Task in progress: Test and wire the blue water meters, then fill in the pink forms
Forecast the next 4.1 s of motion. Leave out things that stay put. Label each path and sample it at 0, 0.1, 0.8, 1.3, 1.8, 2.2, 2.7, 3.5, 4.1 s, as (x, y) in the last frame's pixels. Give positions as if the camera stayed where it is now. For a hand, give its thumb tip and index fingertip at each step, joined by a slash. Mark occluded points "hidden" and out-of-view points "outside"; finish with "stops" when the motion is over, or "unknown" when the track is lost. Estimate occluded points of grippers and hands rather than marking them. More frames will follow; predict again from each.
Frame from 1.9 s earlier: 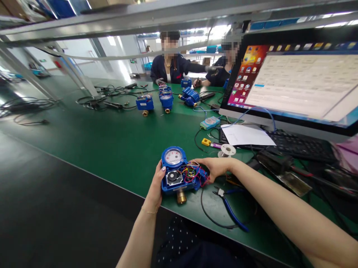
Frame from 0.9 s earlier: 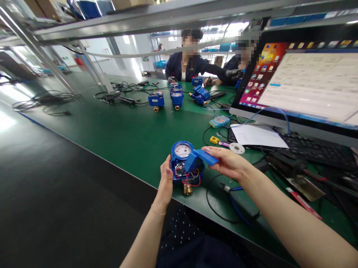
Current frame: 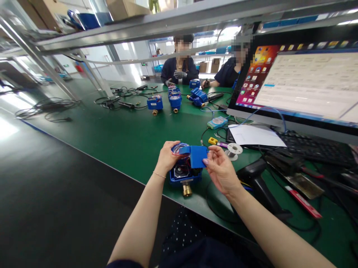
left hand: (185, 154)/(181, 143) (183, 153)/(181, 144) (169, 160)/(168, 143) (186, 183)/(180, 152) (187, 183)/(180, 158) (180, 180)/(163, 152) (183, 181)/(173, 154) (164, 174)/(164, 146) (167, 142)/(183, 149)
right hand: (204, 162)/(210, 149) (197, 170)/(204, 147) (191, 172)/(195, 167) (200, 175)/(203, 178) (203, 182)/(203, 181) (198, 187)/(195, 171) (198, 185)/(194, 173) (201, 186)/(199, 172) (201, 199)/(197, 184)

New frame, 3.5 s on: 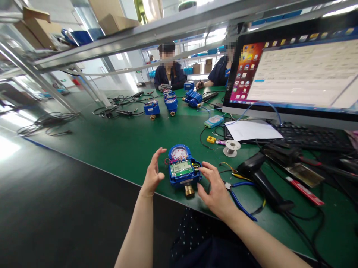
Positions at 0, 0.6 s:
left hand: (164, 176)/(162, 149) (165, 145)/(181, 150)
right hand: (201, 185)/(198, 171) (203, 197)/(197, 183)

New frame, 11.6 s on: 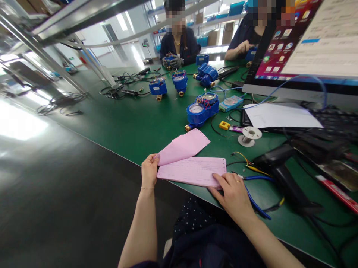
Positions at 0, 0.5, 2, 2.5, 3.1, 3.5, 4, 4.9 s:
left hand: (160, 155)/(160, 156) (159, 155)/(160, 156) (163, 158)/(160, 160) (162, 157)/(161, 160) (163, 156)/(160, 159) (166, 161)/(158, 151) (170, 168)/(163, 153) (170, 168)/(168, 163)
right hand: (210, 186)/(214, 175) (210, 186)/(214, 175) (210, 186)/(214, 176) (211, 186)/(214, 176) (210, 186)/(214, 175) (210, 185)/(214, 175) (193, 179)/(186, 173) (204, 177)/(210, 157)

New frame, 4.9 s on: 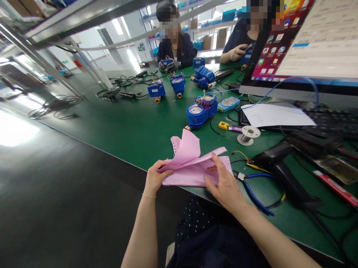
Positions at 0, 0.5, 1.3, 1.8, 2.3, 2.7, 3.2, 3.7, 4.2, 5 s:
left hand: (172, 169)/(169, 165) (167, 162)/(165, 166) (167, 162)/(164, 166) (166, 161)/(163, 158) (166, 161)/(165, 162) (166, 161)/(164, 164) stops
right hand: (207, 176)/(212, 156) (204, 187)/(200, 178) (218, 185)/(218, 176) stops

